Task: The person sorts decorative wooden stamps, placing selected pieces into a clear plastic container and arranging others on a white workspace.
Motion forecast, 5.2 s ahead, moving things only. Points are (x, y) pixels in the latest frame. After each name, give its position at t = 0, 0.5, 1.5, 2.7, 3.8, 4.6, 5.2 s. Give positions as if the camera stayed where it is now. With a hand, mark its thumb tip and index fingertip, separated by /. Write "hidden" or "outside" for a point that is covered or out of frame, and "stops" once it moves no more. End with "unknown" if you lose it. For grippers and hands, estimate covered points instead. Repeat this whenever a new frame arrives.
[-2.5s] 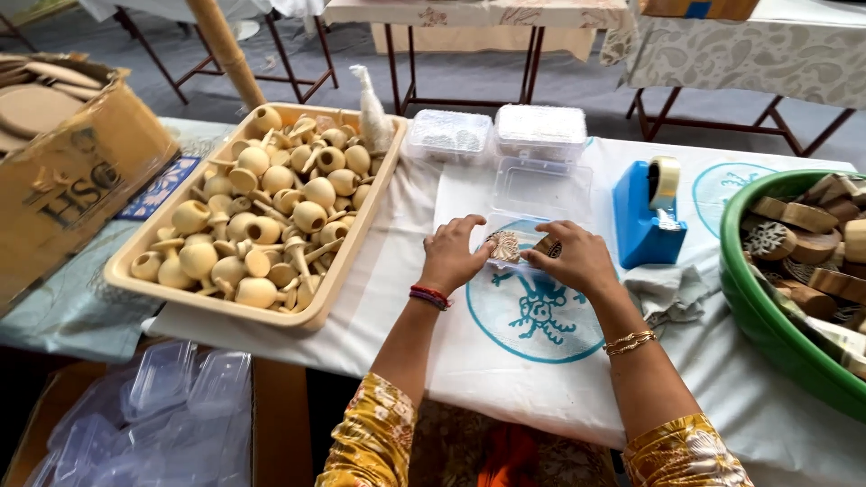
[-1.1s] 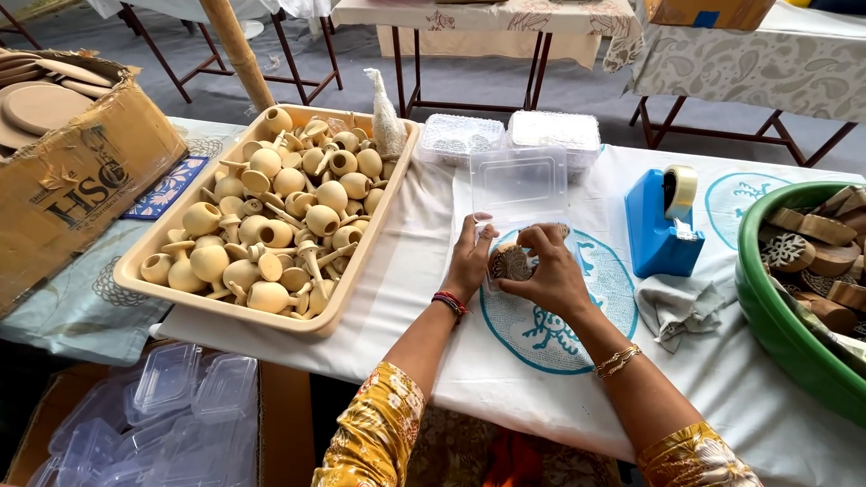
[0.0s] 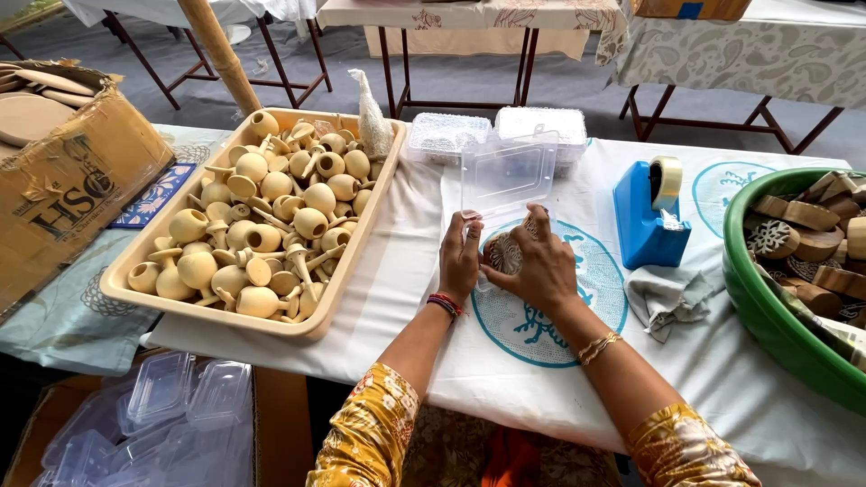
larger clear plastic hinged container: (509, 206) (503, 207) (517, 218) (578, 180) hidden hidden hidden
left hand: (476, 221)/(476, 221) (468, 216)/(457, 196) (456, 213)/(462, 199) (575, 291)/(560, 243) (518, 255)/(501, 234) (242, 426)/(200, 420) (230, 385)/(179, 399)
right hand: (486, 274)/(518, 238) (567, 227)/(568, 209) (590, 212)/(568, 187) (644, 190)/(650, 165) unknown

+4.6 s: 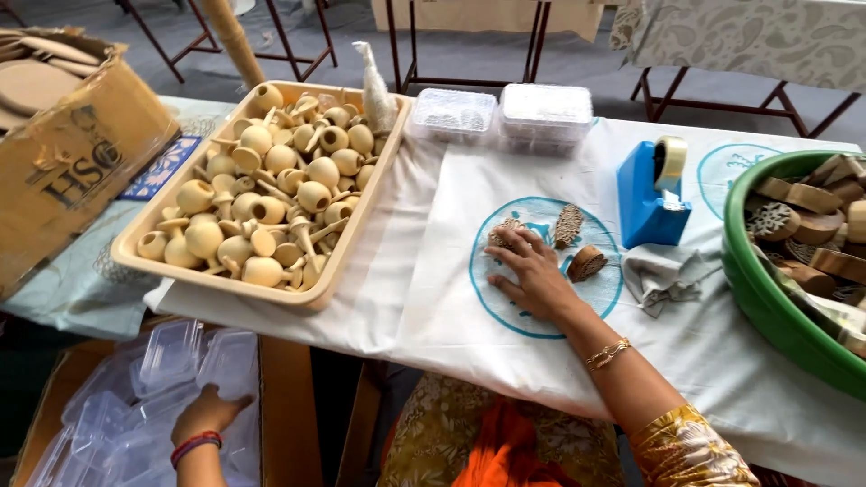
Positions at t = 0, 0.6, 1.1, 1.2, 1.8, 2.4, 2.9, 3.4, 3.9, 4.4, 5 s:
small clear plastic hinged container: (166, 357) (177, 355) (162, 404) (163, 408) (500, 152) (524, 183) (514, 185) (521, 178) (508, 193) stops
left hand: (245, 394)/(206, 387) (234, 355)/(187, 367) (192, 395)/(113, 415) (193, 396)/(116, 412) (484, 205)/(450, 154) (513, 194)/(489, 190) (504, 190)/(494, 182) (488, 198)/(498, 190) (480, 189)/(483, 172) (498, 214)/(491, 151) (494, 217)/(484, 156)
right hand: (490, 280)/(488, 249) (487, 282)/(483, 257) (454, 323)/(443, 283) (453, 325)/(441, 284) (462, 362)/(429, 322) (524, 232)/(529, 218) (572, 251)/(578, 231) (511, 212)/(541, 180) (509, 234)/(534, 192) (528, 221)/(560, 157) (524, 226)/(567, 152)

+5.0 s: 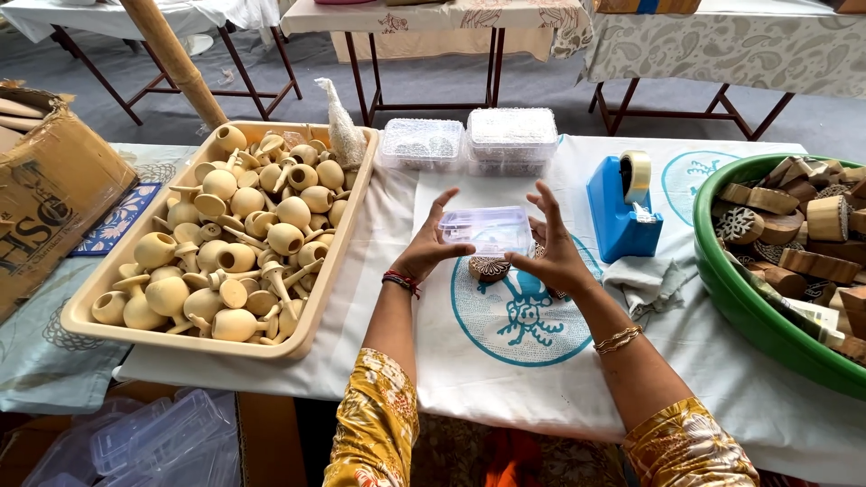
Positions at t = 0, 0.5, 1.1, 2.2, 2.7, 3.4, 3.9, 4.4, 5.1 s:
small clear plastic hinged container: (486, 233) (452, 211) (459, 216) (476, 212) (496, 213) (491, 214) (470, 210) (469, 209) (507, 242)
round carved wooden stamp: (489, 266) (489, 266) (489, 266) (489, 266) (489, 266) (489, 266) (489, 266) (507, 263) (514, 258)
long leaf-shaped wooden stamp: (539, 248) (539, 248) (539, 248) (519, 228) (488, 240) (473, 251) (458, 239) (455, 240) (481, 261)
teardrop-shaped wooden stamp: hidden (566, 282) (572, 260) (537, 304) stops
left hand: (473, 253)/(456, 189) (420, 198)/(425, 206) (428, 201)/(436, 208) (441, 201)/(453, 205) (461, 206)/(475, 214) (461, 208)/(473, 213) (438, 202)/(453, 205) (432, 201)/(449, 203) (484, 222)/(488, 225)
right hand: (504, 259)/(539, 182) (538, 275)/(559, 228) (577, 235)/(587, 254) (524, 247)/(522, 217) (482, 264)/(498, 243) (479, 277)/(482, 249) (533, 326)/(507, 269) (498, 292)/(513, 251) (528, 285)/(510, 235)

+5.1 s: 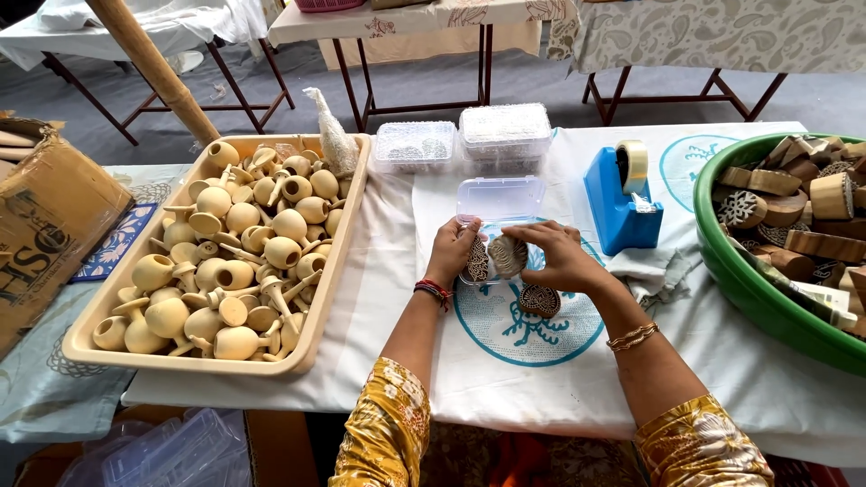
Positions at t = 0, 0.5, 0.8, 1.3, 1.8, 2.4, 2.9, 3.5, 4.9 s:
long leaf-shaped wooden stamp: (476, 258) (472, 250) (476, 252) (490, 250) (490, 249) (489, 253) (486, 245) stops
teardrop-shaped wooden stamp: (539, 300) (539, 300) (542, 300) (534, 291) (583, 238) hidden hidden hidden hidden
left hand: (477, 220)/(481, 222) (472, 238)/(469, 225) (475, 240)/(473, 226) (490, 242)/(470, 222) (491, 249)/(465, 209) (482, 250)/(481, 218) (479, 284)/(487, 232) (484, 274)/(486, 232) (487, 277)/(488, 233)
right hand: (524, 281)/(503, 232) (527, 288)/(530, 252) (547, 323)/(525, 283) (538, 309)/(525, 279) (599, 237)/(602, 221) (582, 226)/(600, 190) (524, 282)/(509, 241) (517, 273)/(516, 243) (515, 273)/(512, 235)

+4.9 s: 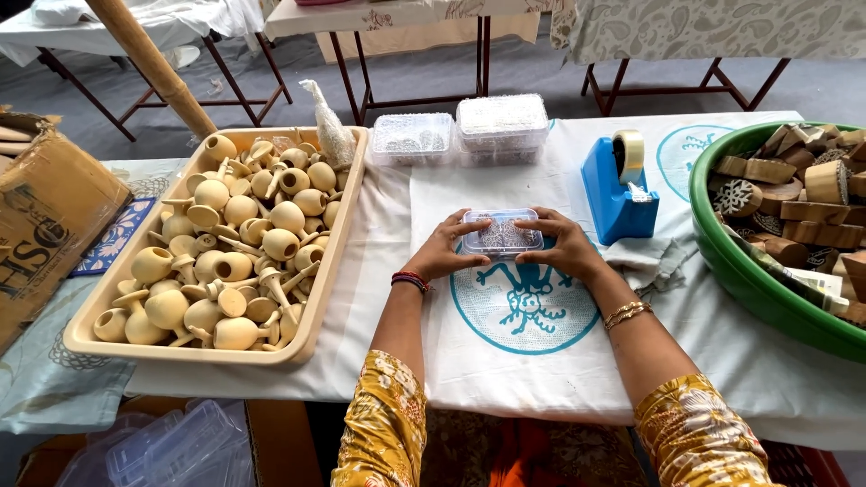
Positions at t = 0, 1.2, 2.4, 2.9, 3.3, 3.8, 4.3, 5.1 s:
grey wiping cloth: (649, 264) (649, 264) (649, 264) (625, 274) (514, 230) (495, 238) (558, 196) (508, 227)
left hand: (490, 267)/(491, 224) (487, 268)/(488, 226) (429, 230)/(419, 213) (489, 270)/(465, 202) (487, 274)/(467, 209) (487, 274)/(467, 213) (485, 262)/(466, 202) (483, 274)/(463, 196)
right hand: (518, 263)/(515, 225) (522, 266)/(517, 227) (456, 321)/(447, 265) (626, 272)/(641, 250) (544, 227)/(533, 212) (496, 252)/(485, 239) (546, 193)/(542, 181) (502, 247)/(496, 239)

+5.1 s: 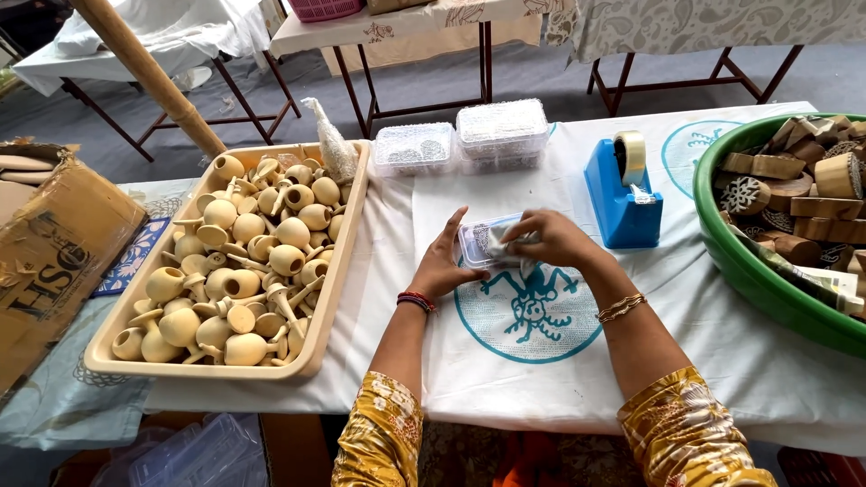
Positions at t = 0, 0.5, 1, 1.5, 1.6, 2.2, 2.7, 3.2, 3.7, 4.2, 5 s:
grey wiping cloth: (505, 241) (481, 245) (472, 250) (539, 243) (527, 251) (487, 234) (524, 257) (481, 241) (524, 246) (472, 248) (530, 262)
right hand: (508, 255)/(501, 247) (494, 257)/(480, 249) (474, 258)/(465, 246) (529, 237)/(526, 227) (522, 251)/(516, 238) (485, 233)/(482, 223) (517, 247)/(517, 239) (481, 233)/(479, 223) (520, 239)/(527, 231) (472, 249)/(468, 242) (516, 257)/(513, 243)

